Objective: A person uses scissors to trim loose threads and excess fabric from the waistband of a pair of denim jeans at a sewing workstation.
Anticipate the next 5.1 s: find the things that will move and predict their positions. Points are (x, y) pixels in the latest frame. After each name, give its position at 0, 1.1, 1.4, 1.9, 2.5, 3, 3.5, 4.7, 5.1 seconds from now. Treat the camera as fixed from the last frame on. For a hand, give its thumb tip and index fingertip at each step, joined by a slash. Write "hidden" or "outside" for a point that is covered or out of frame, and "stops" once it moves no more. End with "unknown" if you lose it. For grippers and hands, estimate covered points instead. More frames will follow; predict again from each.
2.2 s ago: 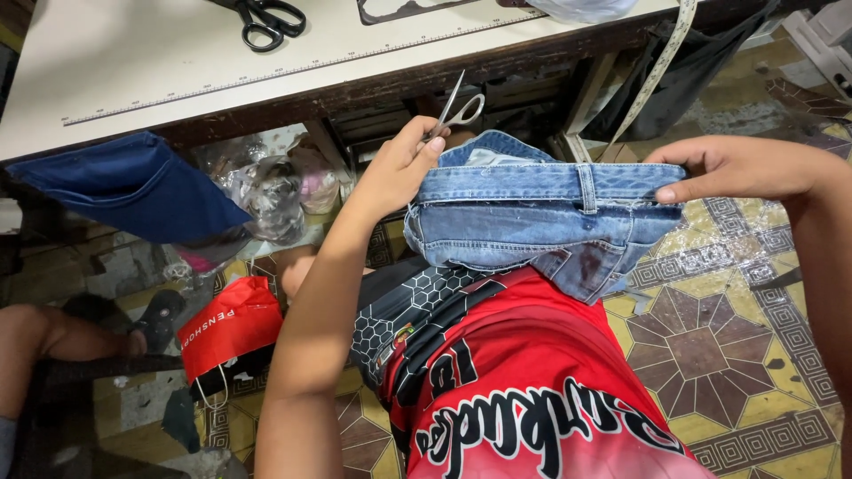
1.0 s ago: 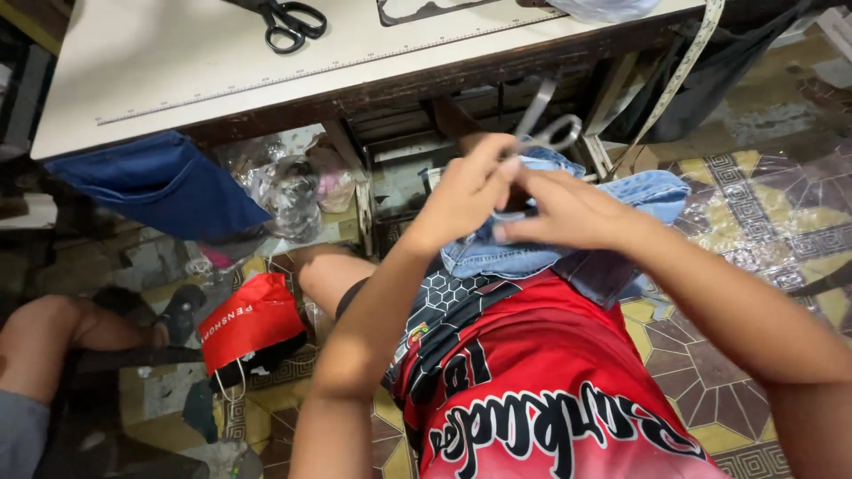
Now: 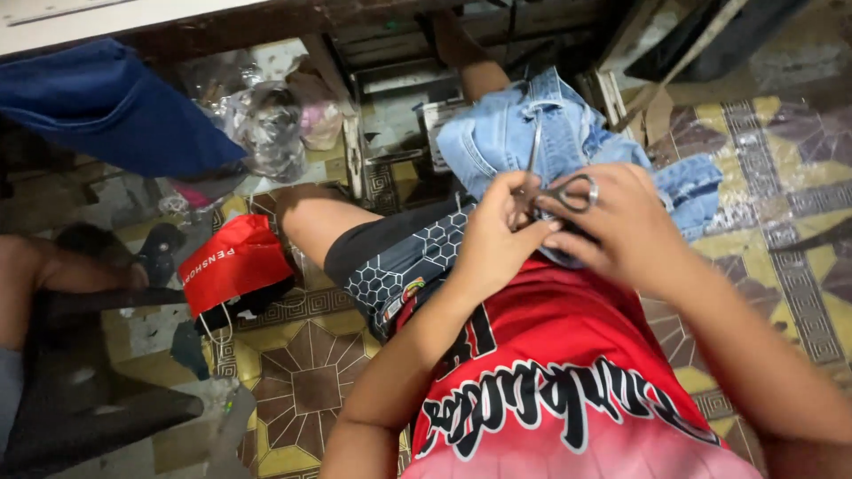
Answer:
light blue denim jeans: (566, 160) (586, 168) (589, 170) (585, 170) (581, 164) (579, 166) (575, 161) (565, 166) (568, 165)
small silver scissors: (532, 193) (540, 245) (535, 251) (535, 244) (507, 244) (463, 232) (541, 233) (511, 219) (517, 259)
left hand: (558, 225)/(542, 183) (544, 266)/(549, 236) (534, 270)/(543, 239) (534, 255)/(547, 218) (529, 243)/(513, 201) (492, 241)/(486, 233) (547, 244)/(525, 259) (530, 238)/(515, 254) (503, 294)/(498, 303)
right hand: (543, 237)/(539, 203) (576, 296)/(558, 256) (580, 287)/(576, 268) (577, 262)/(578, 259) (565, 237)/(554, 235) (558, 230)/(548, 229) (558, 240)/(554, 249) (553, 266)/(551, 270) (543, 244)/(543, 262)

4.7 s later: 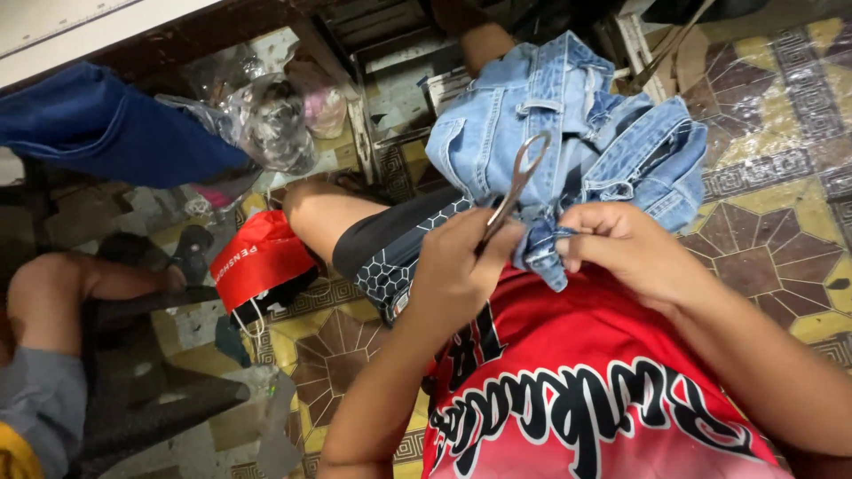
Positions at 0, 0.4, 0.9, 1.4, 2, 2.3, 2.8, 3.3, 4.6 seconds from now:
small silver scissors: (503, 210) (516, 250) (520, 240) (528, 223) (498, 208) (502, 205) (544, 230) (502, 208) (494, 208)
left hand: (525, 229)/(511, 247) (502, 289)/(500, 297) (505, 281)/(498, 291) (523, 256)/(510, 269) (532, 236)/(506, 236) (524, 226)/(515, 248) (536, 251)/(522, 266) (512, 235)/(508, 253) (526, 242)/(499, 229)
right hand: (558, 253)/(556, 258) (542, 233)/(544, 253) (539, 230)/(543, 254) (540, 251)/(540, 255) (546, 241)/(541, 238) (549, 243)/(548, 243) (551, 256)/(540, 253) (543, 240)/(562, 262) (539, 245)/(541, 252)

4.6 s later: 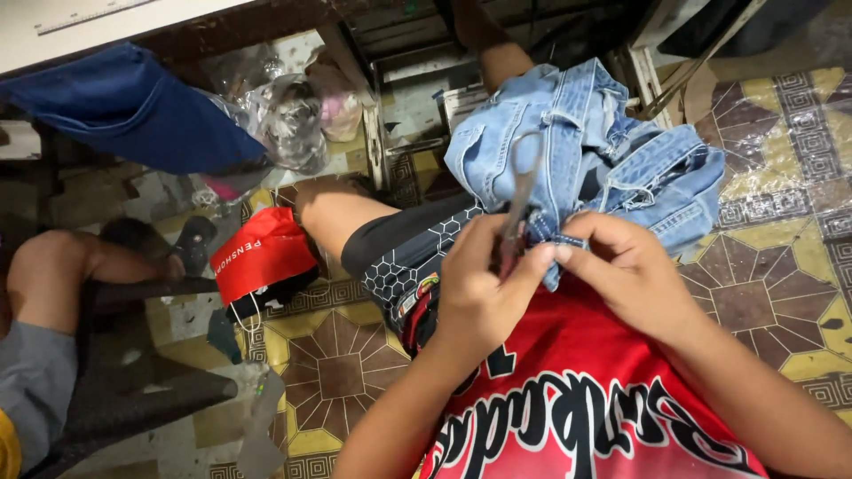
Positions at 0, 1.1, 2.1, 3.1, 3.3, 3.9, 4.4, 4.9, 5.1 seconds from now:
small silver scissors: (516, 213) (522, 208) (527, 227) (533, 245) (528, 225) (510, 220) (519, 224) (523, 230) (540, 211)
left hand: (546, 248)/(520, 234) (518, 237)/(522, 239) (514, 253)/(516, 256) (545, 245)/(539, 256) (545, 241)/(529, 254) (537, 247)/(529, 254) (554, 250)/(540, 254) (549, 254)/(544, 258) (559, 235)/(556, 233)
right hand: (555, 253)/(557, 260) (557, 248)/(552, 254) (548, 250)/(543, 253) (562, 252)/(580, 271) (561, 248)/(579, 271) (562, 248)/(558, 267) (556, 253)/(578, 277) (581, 257)/(590, 261) (585, 267)/(590, 265)

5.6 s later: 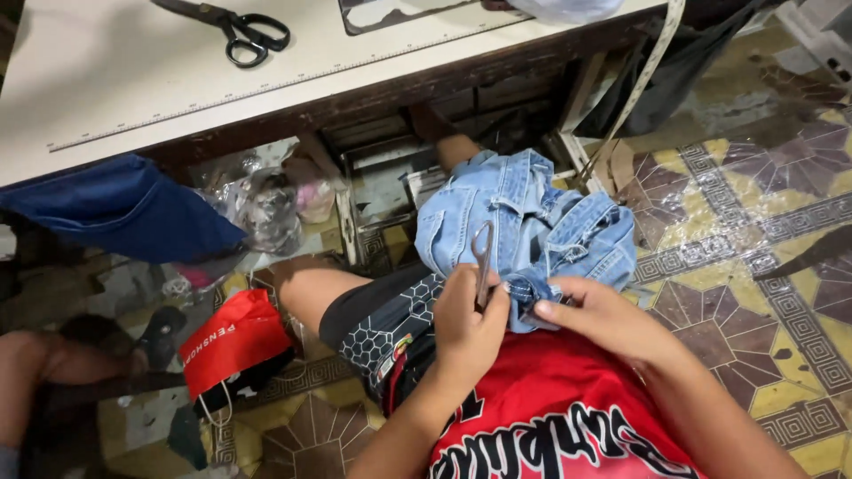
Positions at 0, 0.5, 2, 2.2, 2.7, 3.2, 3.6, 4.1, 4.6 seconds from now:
small silver scissors: (482, 274) (491, 338) (430, 332) (437, 339) (439, 339) (473, 331) (486, 325) (489, 321) (495, 317)
left hand: (501, 285)/(493, 284) (497, 359)/(510, 324) (463, 328)/(476, 363) (449, 329)/(441, 292) (443, 334)/(439, 327) (489, 327)/(455, 348) (508, 327)/(468, 342) (507, 325)/(476, 340) (515, 321)/(486, 335)
right hand: (539, 310)/(527, 305) (552, 295)/(542, 290) (570, 249)/(563, 244) (573, 257)/(568, 253) (548, 297)/(542, 281) (547, 291)/(540, 287) (532, 305)/(524, 299) (527, 312)/(518, 313) (524, 303)/(521, 299)

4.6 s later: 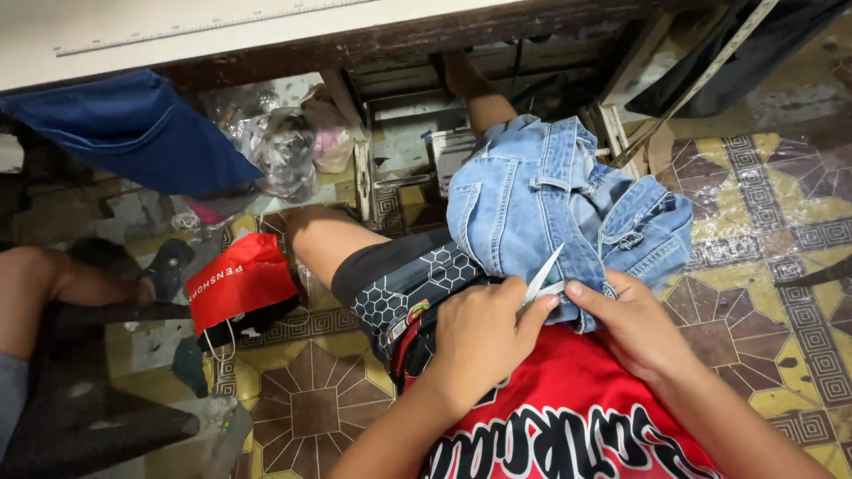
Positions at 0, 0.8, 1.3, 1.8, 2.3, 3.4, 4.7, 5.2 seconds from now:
small silver scissors: (528, 297) (532, 291) (535, 290) (534, 288) (544, 289) (545, 278) (551, 271) (553, 274)
left hand: (551, 303)/(515, 313) (553, 298)/(519, 311) (554, 295)/(519, 301) (557, 291)/(516, 308) (566, 295)/(527, 301) (567, 282)/(526, 303) (563, 277)/(533, 293) (567, 284)/(534, 293)
right hand: (560, 285)/(556, 281) (567, 287)/(561, 284) (601, 285)/(579, 294) (576, 288)/(573, 290) (589, 281)/(583, 285) (590, 298)/(583, 282) (592, 278)/(593, 282) (580, 268)/(580, 272)

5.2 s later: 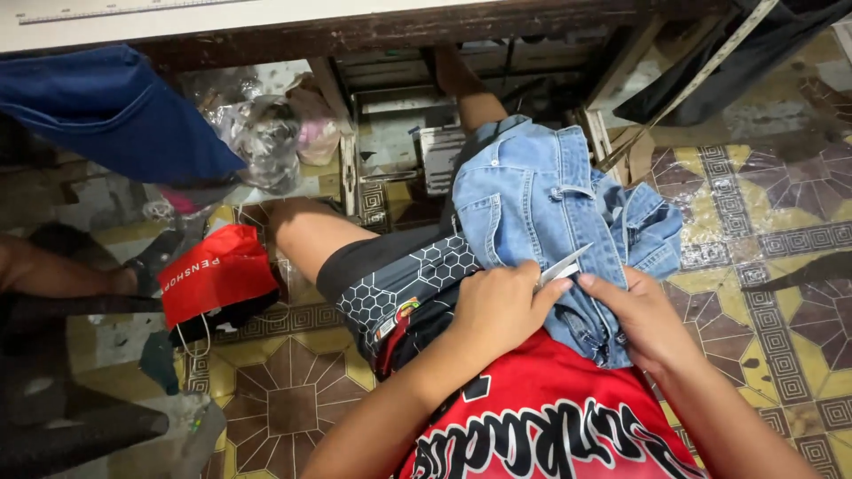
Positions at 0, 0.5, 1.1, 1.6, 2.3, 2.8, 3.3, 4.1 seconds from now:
small silver scissors: (547, 275) (547, 277) (526, 284) (518, 278) (511, 277) (530, 282) (541, 284) (553, 282)
left hand: (561, 286)/(526, 294) (565, 282)/(524, 297) (511, 298)/(514, 301) (509, 291)/(512, 282) (505, 290)/(493, 291) (520, 286)/(505, 296) (536, 294)/(511, 296) (543, 288)/(523, 286)
right hand: (574, 270)/(574, 275) (585, 286)/(579, 277) (587, 276)/(582, 264) (609, 254)/(594, 241) (609, 254)/(602, 259) (623, 261)/(612, 280) (639, 248)/(615, 264) (630, 268)/(663, 296)

